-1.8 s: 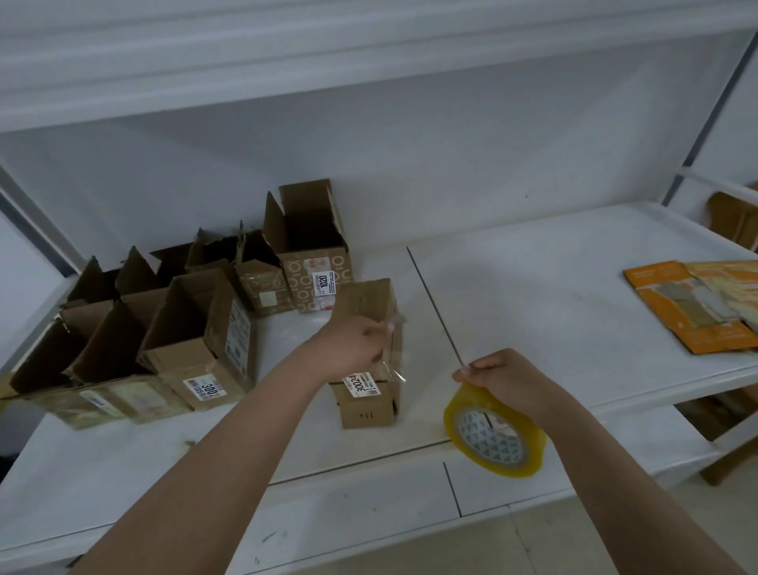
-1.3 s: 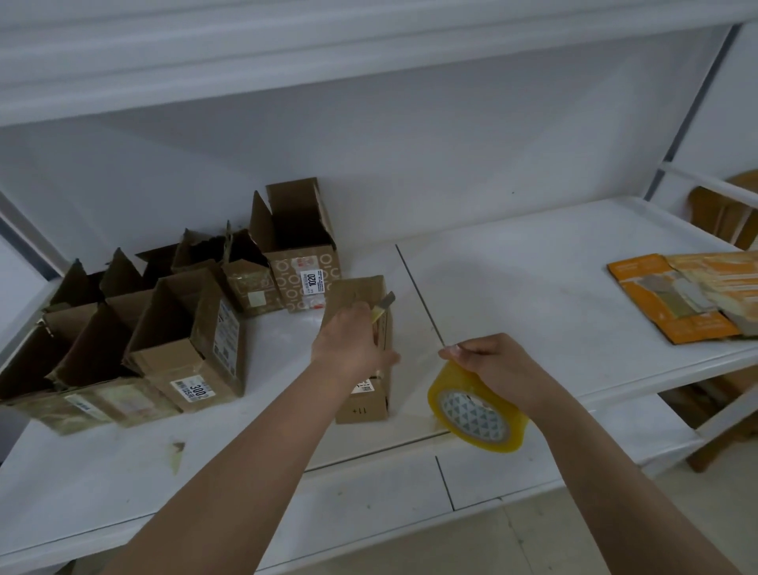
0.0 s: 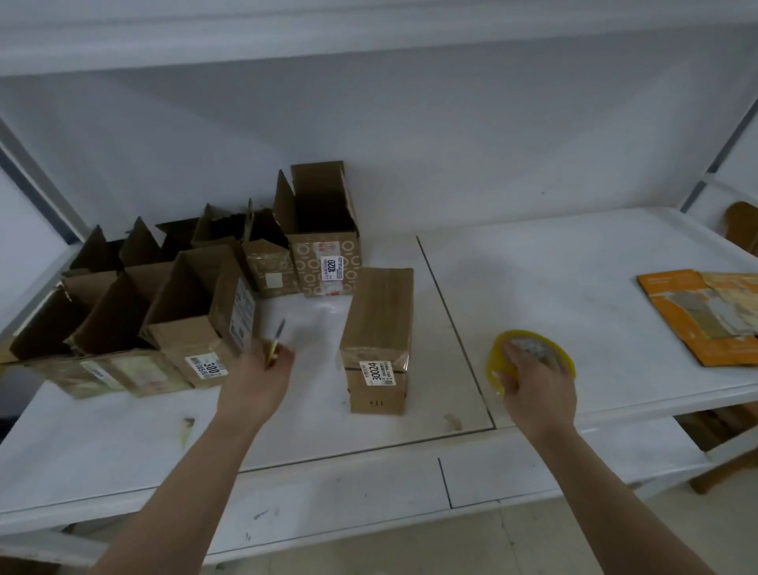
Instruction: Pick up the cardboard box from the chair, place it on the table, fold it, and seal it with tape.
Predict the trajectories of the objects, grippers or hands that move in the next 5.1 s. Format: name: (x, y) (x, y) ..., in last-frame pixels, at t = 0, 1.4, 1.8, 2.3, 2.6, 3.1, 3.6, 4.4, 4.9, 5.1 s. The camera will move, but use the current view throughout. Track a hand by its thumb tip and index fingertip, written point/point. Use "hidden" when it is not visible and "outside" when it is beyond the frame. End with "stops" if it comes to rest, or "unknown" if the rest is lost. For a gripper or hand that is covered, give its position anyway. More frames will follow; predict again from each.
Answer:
small brown cardboard box: (379, 338) (391, 339) (387, 337) (387, 337) (386, 336) (384, 335) (378, 336) (373, 335) (402, 331) (402, 319)
yellow tape roll: (531, 363) (507, 366) stops
yellow utility knife: (274, 349) (241, 383) stops
left hand: (289, 345)/(281, 361) (360, 368)/(384, 322) (346, 354)/(371, 324) (367, 360)/(374, 320) (365, 357)/(371, 323) (367, 358)/(370, 323) (360, 355)/(361, 323) (378, 342)/(360, 328) (399, 363)/(387, 309) (365, 327)/(386, 286)
right hand: (502, 374)/(507, 349) (383, 362)/(400, 324) (376, 364)/(398, 337) (387, 365)/(395, 330) (389, 363)/(391, 325) (402, 363)/(426, 374) (406, 358)/(413, 354) (402, 329)/(414, 350) (420, 352)/(416, 258) (392, 345)/(408, 245)

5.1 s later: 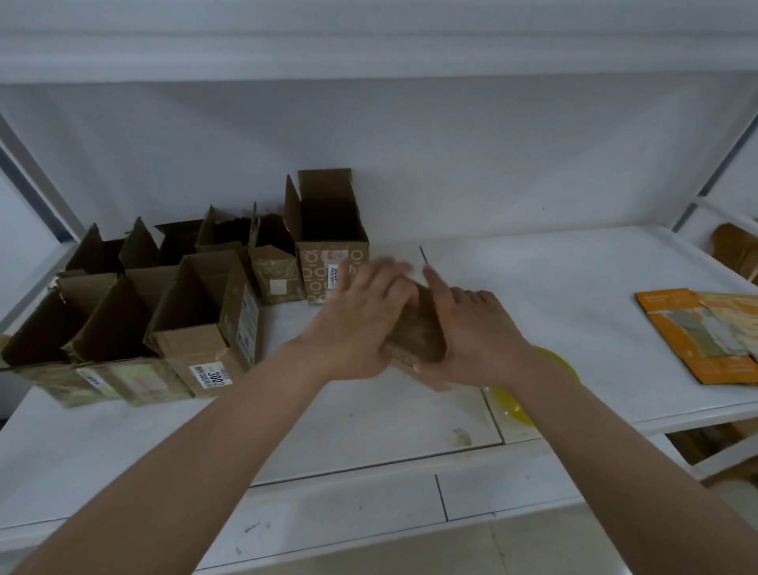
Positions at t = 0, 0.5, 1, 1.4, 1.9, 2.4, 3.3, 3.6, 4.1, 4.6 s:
small brown cardboard box: (417, 332) (399, 353) (402, 354) (403, 354) (395, 359) (381, 362) (388, 364) stops
left hand: (382, 340)/(404, 299) (381, 345)/(391, 331) (400, 377)/(399, 342) (398, 387)/(398, 347) (386, 393)/(386, 363) (352, 404)/(369, 369) (367, 405)/(369, 370) (367, 404)/(368, 370) (367, 401)/(370, 371) (368, 398)/(372, 376)
right hand: (408, 360)/(427, 259) (407, 350)/(407, 323) (410, 370)/(410, 345) (414, 388)/(414, 349) (399, 394)/(402, 348) (375, 408)/(384, 371) (406, 417)/(424, 420) (417, 410)/(420, 402) (403, 408)/(436, 414) (406, 394)/(432, 407)

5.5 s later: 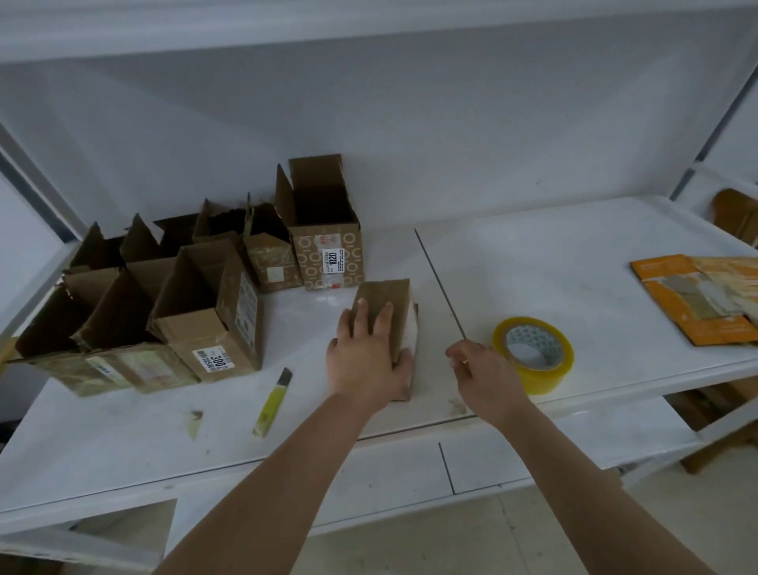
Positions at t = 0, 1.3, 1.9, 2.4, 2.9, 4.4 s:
small brown cardboard box: (385, 336) (386, 346) (389, 323) (350, 306) (279, 299) (266, 304)
left hand: (404, 347)/(383, 301) (348, 336)/(373, 310) (373, 356)/(362, 341) (332, 337)/(325, 322) (235, 320)/(242, 296) (619, 333)/(629, 312)
right hand: (456, 356)/(448, 350) (416, 319)/(407, 308) (386, 360)/(386, 319) (359, 332)/(360, 322) (278, 317)/(284, 310) (659, 347)/(669, 318)

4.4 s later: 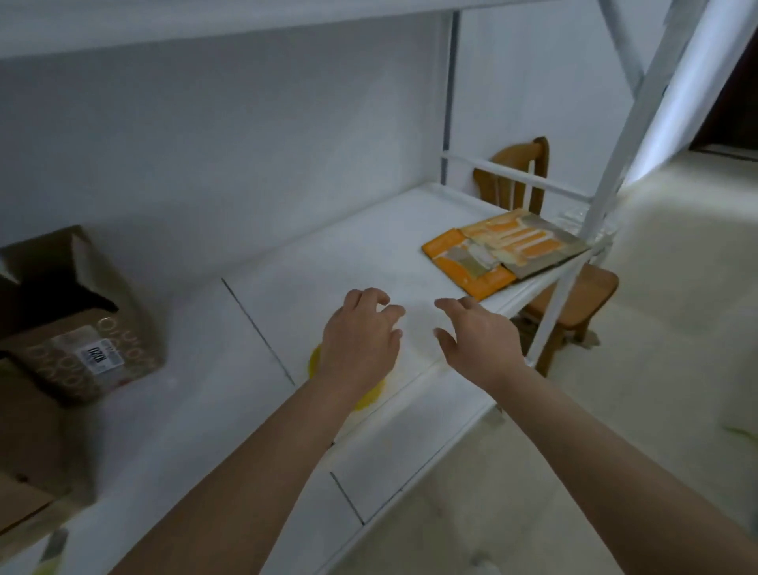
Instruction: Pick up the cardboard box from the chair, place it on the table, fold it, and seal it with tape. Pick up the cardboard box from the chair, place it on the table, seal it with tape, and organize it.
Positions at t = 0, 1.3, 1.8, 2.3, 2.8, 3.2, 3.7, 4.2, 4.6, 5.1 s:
orange printed cardboard box: (503, 251) (487, 258) (496, 265) (494, 272) (426, 282) (224, 326) (152, 396) (143, 441) (209, 402) (194, 424)
left hand: (398, 325)/(402, 302) (450, 270)/(442, 276) (442, 269)/(417, 272) (437, 251)/(426, 272) (357, 259)/(344, 279) (99, 315)/(74, 298) (3, 375)/(34, 343) (8, 412)/(87, 400) (112, 375)/(139, 359) (103, 405)/(99, 390)
right hand: (434, 323)/(435, 294) (520, 261)/(543, 250) (546, 245)/(555, 254) (554, 257)/(553, 273) (489, 253)/(494, 270) (355, 273)/(364, 285) (298, 332)/(278, 361) (273, 323)/(226, 355) (309, 305)/(256, 336) (277, 340)/(263, 341)

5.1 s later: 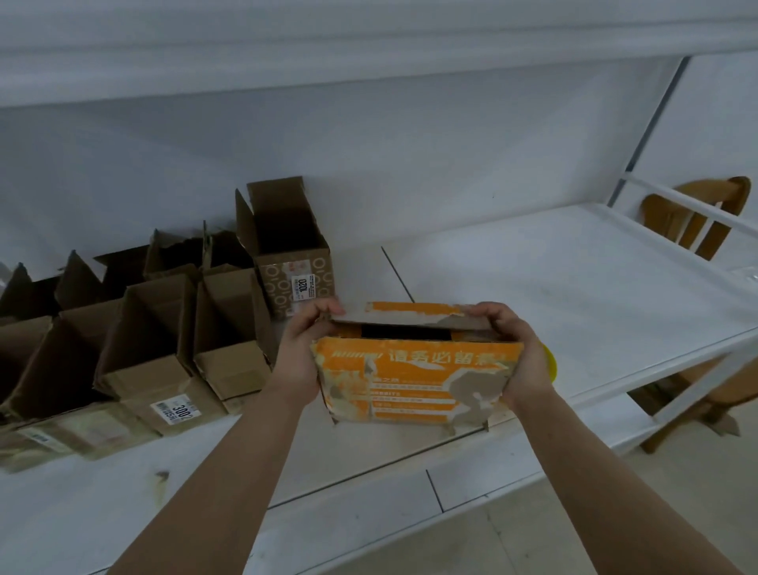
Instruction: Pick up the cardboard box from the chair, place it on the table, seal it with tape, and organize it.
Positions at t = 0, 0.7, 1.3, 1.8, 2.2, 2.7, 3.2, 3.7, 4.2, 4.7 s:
yellow tape roll: (545, 364) (545, 364) (515, 365) (559, 288) (481, 291) (442, 306) (453, 309) (410, 306) stops
orange printed cardboard box: (415, 368) (414, 364) (421, 363) (418, 361) (437, 370) (441, 371) (435, 362) (427, 362) stops
left hand: (333, 328)/(341, 315) (327, 300)/(340, 301) (415, 335)/(403, 291) (410, 329)/(396, 288) (446, 339)/(419, 292) (374, 279)/(419, 286) (332, 273)/(358, 262) (315, 308)/(335, 302) (332, 323)/(362, 338) (324, 337)/(329, 334)
right hand: (486, 319)/(471, 316) (471, 323)/(462, 308) (531, 399)/(509, 370) (552, 315)/(569, 312) (457, 290)/(457, 292) (417, 289)/(411, 305) (398, 260)/(423, 290) (364, 258)/(397, 295) (374, 256)/(389, 290) (373, 255)/(388, 292)

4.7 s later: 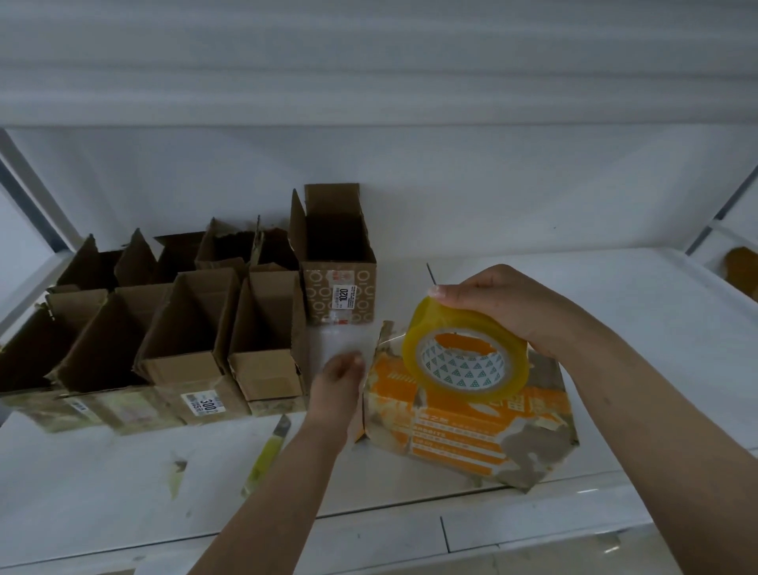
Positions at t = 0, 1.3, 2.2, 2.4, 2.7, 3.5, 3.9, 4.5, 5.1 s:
yellow tape roll: (465, 351) (636, 392) (624, 457) (616, 465) (584, 479) (567, 484) (559, 483) (563, 486) (586, 532)
yellow utility knife: (267, 455) (267, 455) (267, 455) (267, 455) (267, 455) (267, 455) (279, 453) (456, 450) (531, 385)
orange printed cardboard box: (468, 409) (481, 416) (506, 430) (479, 415) (453, 408) (466, 419) (466, 419) (466, 419) (443, 402)
left hand: (358, 355)/(363, 352) (455, 416)/(432, 319) (533, 409)/(483, 311) (543, 462)/(540, 364) (494, 454)/(519, 376) (422, 397)/(401, 363) (267, 463)/(274, 445) (452, 452)/(453, 452) (541, 378)/(526, 406)
right hand: (430, 289)/(436, 326) (586, 322)/(584, 343) (561, 384)/(593, 413) (560, 397)/(588, 427) (548, 429)/(548, 433) (519, 414)/(512, 423) (505, 413)/(505, 424) (511, 414)/(509, 424) (567, 478)/(548, 451)

